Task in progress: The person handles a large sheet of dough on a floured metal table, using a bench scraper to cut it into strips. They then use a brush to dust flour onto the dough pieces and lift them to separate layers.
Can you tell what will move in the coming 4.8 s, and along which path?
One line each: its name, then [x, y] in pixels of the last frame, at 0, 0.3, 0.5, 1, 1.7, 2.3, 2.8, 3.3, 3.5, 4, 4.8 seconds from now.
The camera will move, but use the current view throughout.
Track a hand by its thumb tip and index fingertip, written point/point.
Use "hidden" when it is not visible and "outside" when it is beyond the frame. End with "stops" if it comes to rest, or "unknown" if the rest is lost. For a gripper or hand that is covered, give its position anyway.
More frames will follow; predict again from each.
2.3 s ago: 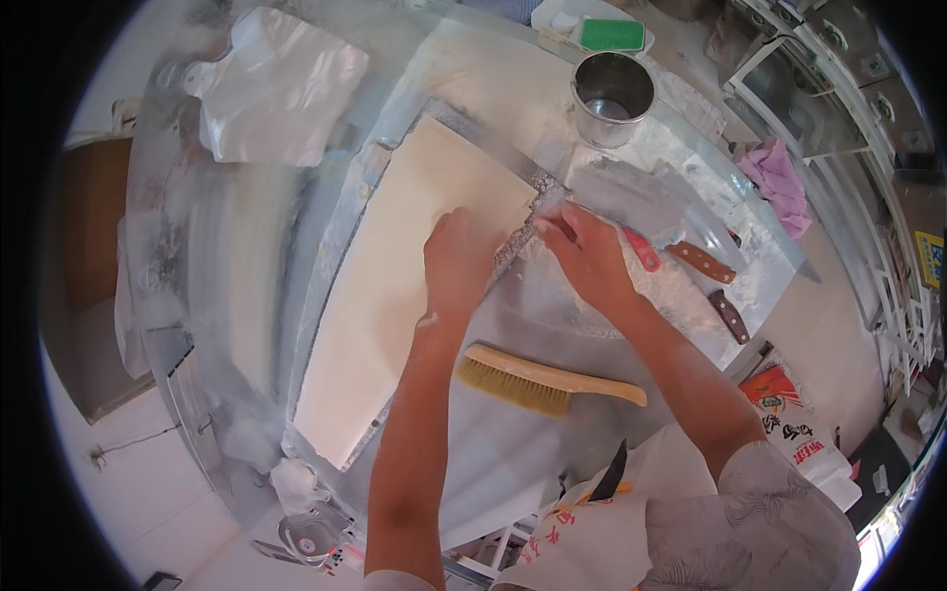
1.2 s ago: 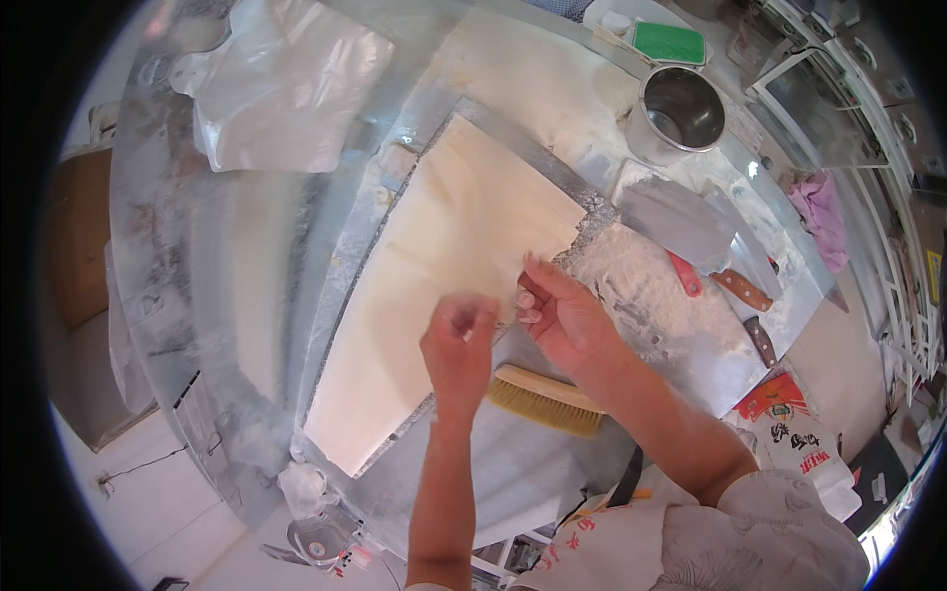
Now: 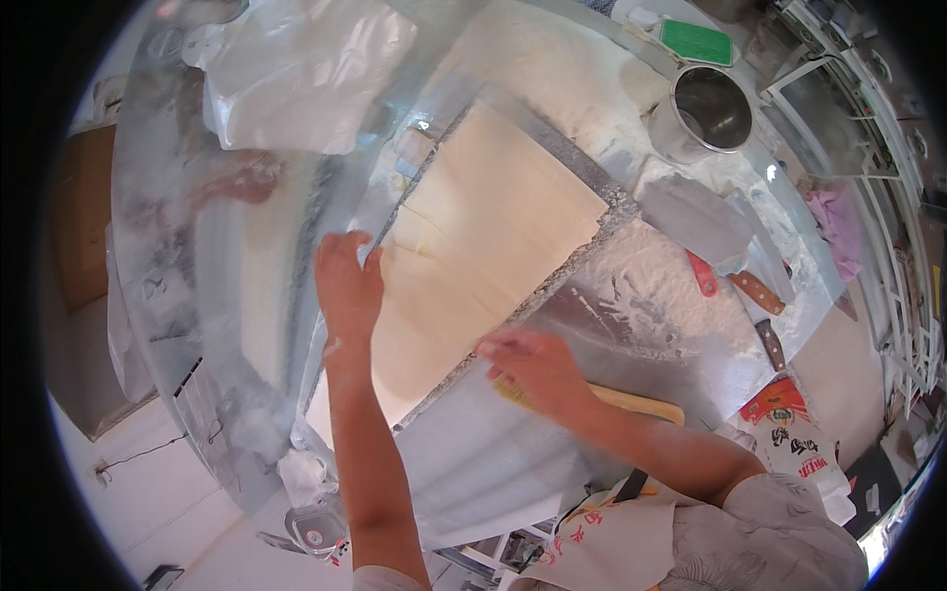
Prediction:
left hand: [372, 250]/[366, 242] [552, 273]/[533, 256] [551, 272]/[535, 260] [518, 275]/[509, 270] [486, 268]/[485, 249] [499, 278]/[504, 261] [445, 157]/[424, 151] [410, 159]/[411, 164] [415, 151]/[413, 149] [463, 147]/[454, 125] [506, 188]/[467, 159]
right hand: [486, 344]/[489, 350] [571, 282]/[572, 285] [576, 287]/[578, 288] [562, 285]/[561, 281] [540, 249]/[543, 237] [532, 279]/[506, 283] [529, 260]/[521, 260] [541, 258]/[531, 252] [555, 249]/[547, 238] [580, 244]/[564, 231] [589, 256]/[576, 240]

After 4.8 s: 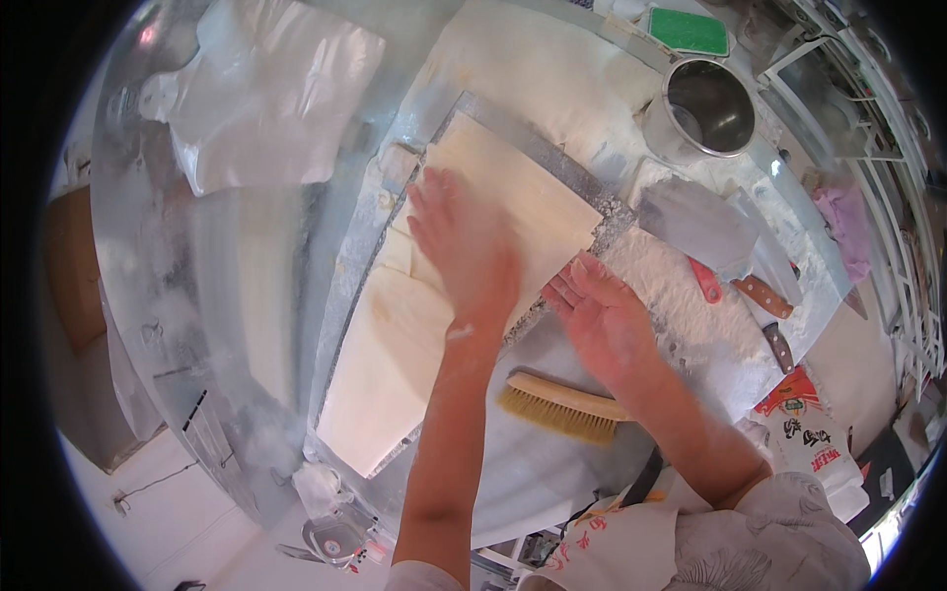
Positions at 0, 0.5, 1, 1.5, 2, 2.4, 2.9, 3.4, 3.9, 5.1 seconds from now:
cleaver with light brown handle: [710, 238] [710, 238] [714, 231] [564, 199] [507, 153] [514, 153] [504, 148] [553, 189] [610, 216] [755, 260]
narrow dough offcut: hidden hidden hidden hidden hidden hidden hidden hidden [540, 185] [396, 155]
left hand: [491, 202]/[448, 175] [572, 179]/[505, 149] [482, 206]/[438, 175] [473, 202]/[435, 175] [481, 198]/[442, 171] [483, 198]/[443, 171] [480, 191]/[439, 167] [481, 194]/[440, 169] [495, 180]/[488, 136] [405, 153]/[397, 126]
right hand: [582, 271]/[569, 254] [679, 324]/[681, 291] [751, 289]/[761, 253] [627, 271]/[632, 259] [557, 213]/[549, 188] [551, 207]/[545, 179] [519, 171]/[534, 154] [600, 253]/[597, 224] [660, 297]/[665, 266] [779, 318]/[788, 301]

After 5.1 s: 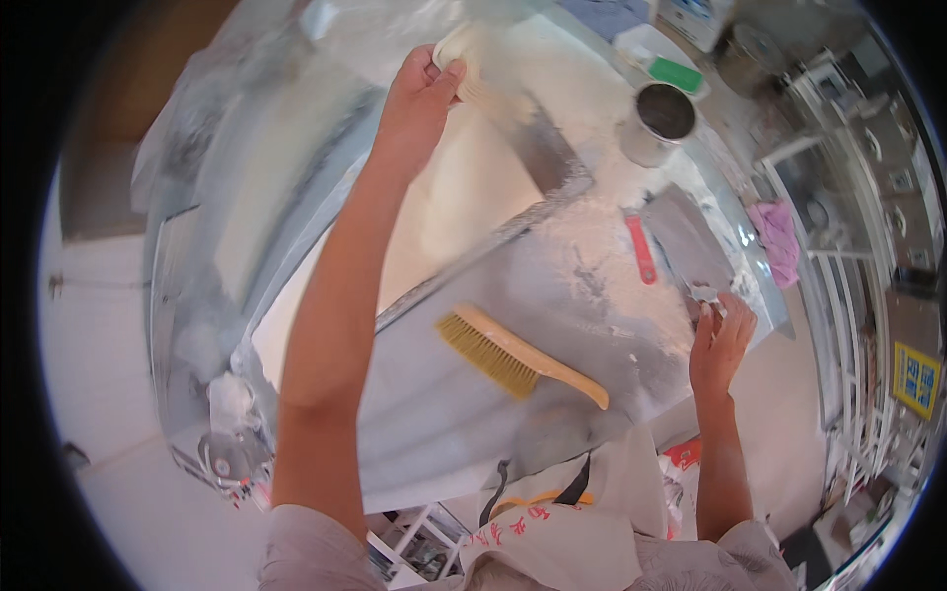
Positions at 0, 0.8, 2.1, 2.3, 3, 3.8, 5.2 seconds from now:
long pale dough sheet: [414, 236] [414, 236] [257, 319] [266, 211] [402, 92] [426, 143] [379, 241]
narrow dough offcut: [466, 66] [289, 435] [270, 429] stops
left hand: [469, 70]/[469, 57] [281, 428]/[278, 433] [92, 405]/[89, 394] unknown
right hand: [707, 312]/[718, 294] [595, 366]/[585, 349] [299, 358]/[294, 346] [373, 190]/[358, 170] outside outside [348, 265]/[342, 252]

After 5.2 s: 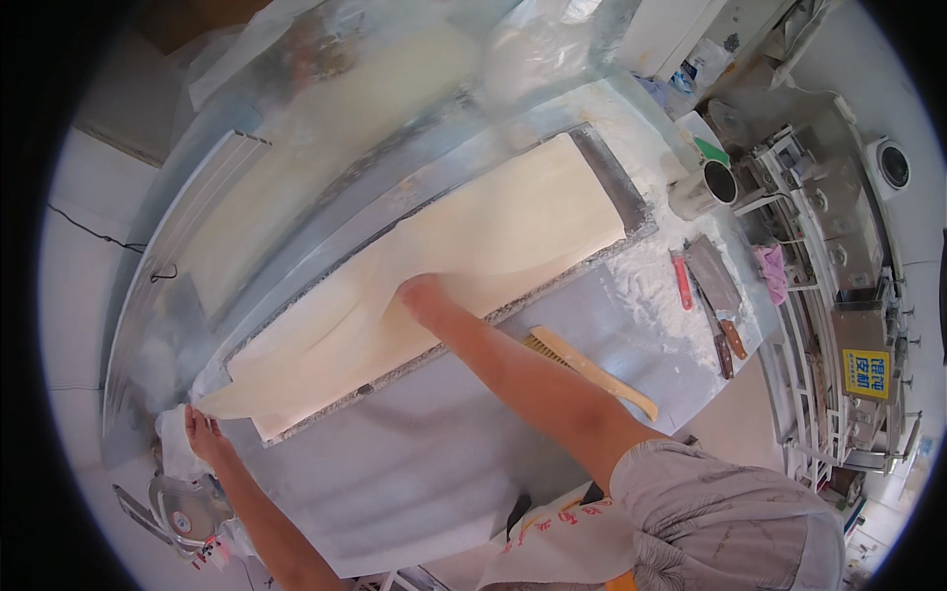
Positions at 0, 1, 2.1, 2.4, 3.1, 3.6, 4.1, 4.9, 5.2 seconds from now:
long pale dough sheet: [429, 266] [435, 271] [433, 275] [455, 257] stops
cleaver with light brown handle: [715, 287] [715, 287] [715, 287] [718, 287] [726, 289] [696, 336] stops
cleaver with dark handle: [712, 322] [712, 322] [712, 322] [712, 322] [712, 322] [712, 322] [705, 300] [690, 296] [690, 296]
red and black utility knife: hidden hidden hidden hidden hidden hidden [722, 299] [705, 276] [729, 290]
left hand: [192, 409]/[186, 403] [192, 432]/[185, 426] [189, 423]/[185, 418] [198, 430]/[196, 427] [531, 235]/[535, 218] [574, 186]/[566, 156] unknown
right hand: [390, 288]/[383, 273] [410, 304]/[399, 310] [395, 313]/[382, 323] [388, 353]/[381, 362] [721, 345]/[732, 328] [710, 367]/[721, 355] [710, 372]/[721, 350] [719, 303]/[724, 276] [725, 311]/[729, 290]

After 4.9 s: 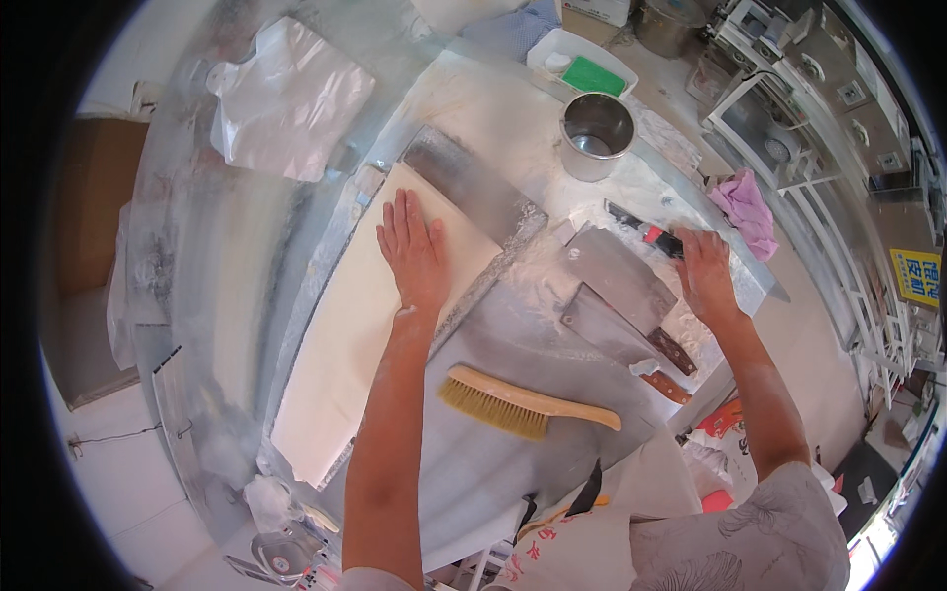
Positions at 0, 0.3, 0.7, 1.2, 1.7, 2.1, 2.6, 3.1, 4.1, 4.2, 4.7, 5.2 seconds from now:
red and black utility knife: [656, 235] [689, 250] [595, 279] [564, 276] [451, 183] [431, 182] [432, 182] [461, 206] [518, 263] [524, 268] [545, 293] [630, 263]
left hand: [437, 222]/[410, 191] [435, 223]/[410, 192] [438, 218]/[414, 188] [438, 217]/[414, 190] [434, 218]/[409, 190] [424, 205]/[402, 179] [425, 199]/[403, 175] [426, 199]/[405, 175] [454, 215]/[420, 189] [454, 215]/[420, 189] [453, 216]/[420, 191] [482, 264]/[472, 254]
right hand: [685, 264]/[681, 229] [685, 283]/[688, 250] [602, 258]/[590, 300] [560, 264]/[556, 287] [449, 207]/[465, 198] [446, 197]/[456, 185] [448, 200]/[457, 189] [484, 233]/[485, 219] [536, 294]/[539, 282] [542, 299]/[548, 287] [557, 321]/[564, 306] [626, 282]/[641, 260]

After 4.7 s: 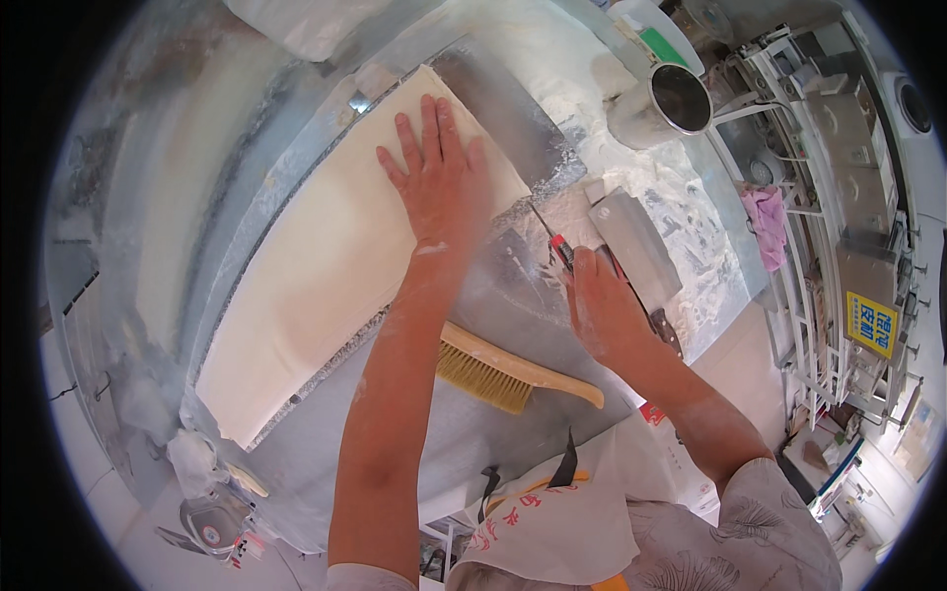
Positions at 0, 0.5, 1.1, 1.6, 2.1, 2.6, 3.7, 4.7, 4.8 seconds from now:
long pale dough sheet: [337, 251] [337, 251] [342, 247] [336, 254] [331, 256] [333, 256] [286, 312] stops
red and black utility knife: [562, 251] [650, 240] [664, 249] stops
left hand: [475, 142]/[442, 104] [501, 204]/[494, 189] [472, 177]/[466, 180] [399, 159]/[398, 164] [223, 251]/[232, 249] [206, 297]/[214, 291] [244, 461]/[244, 456] [327, 516]/[325, 513] [327, 515]/[325, 512]
right hand: [570, 284]/[581, 270] [643, 258]/[660, 239] [613, 249]/[622, 220] [508, 173]/[517, 136] [412, 190]/[372, 184] [376, 139]/[366, 128] [249, 364]/[244, 352] [218, 390]/[219, 382] [216, 381]/[217, 372]

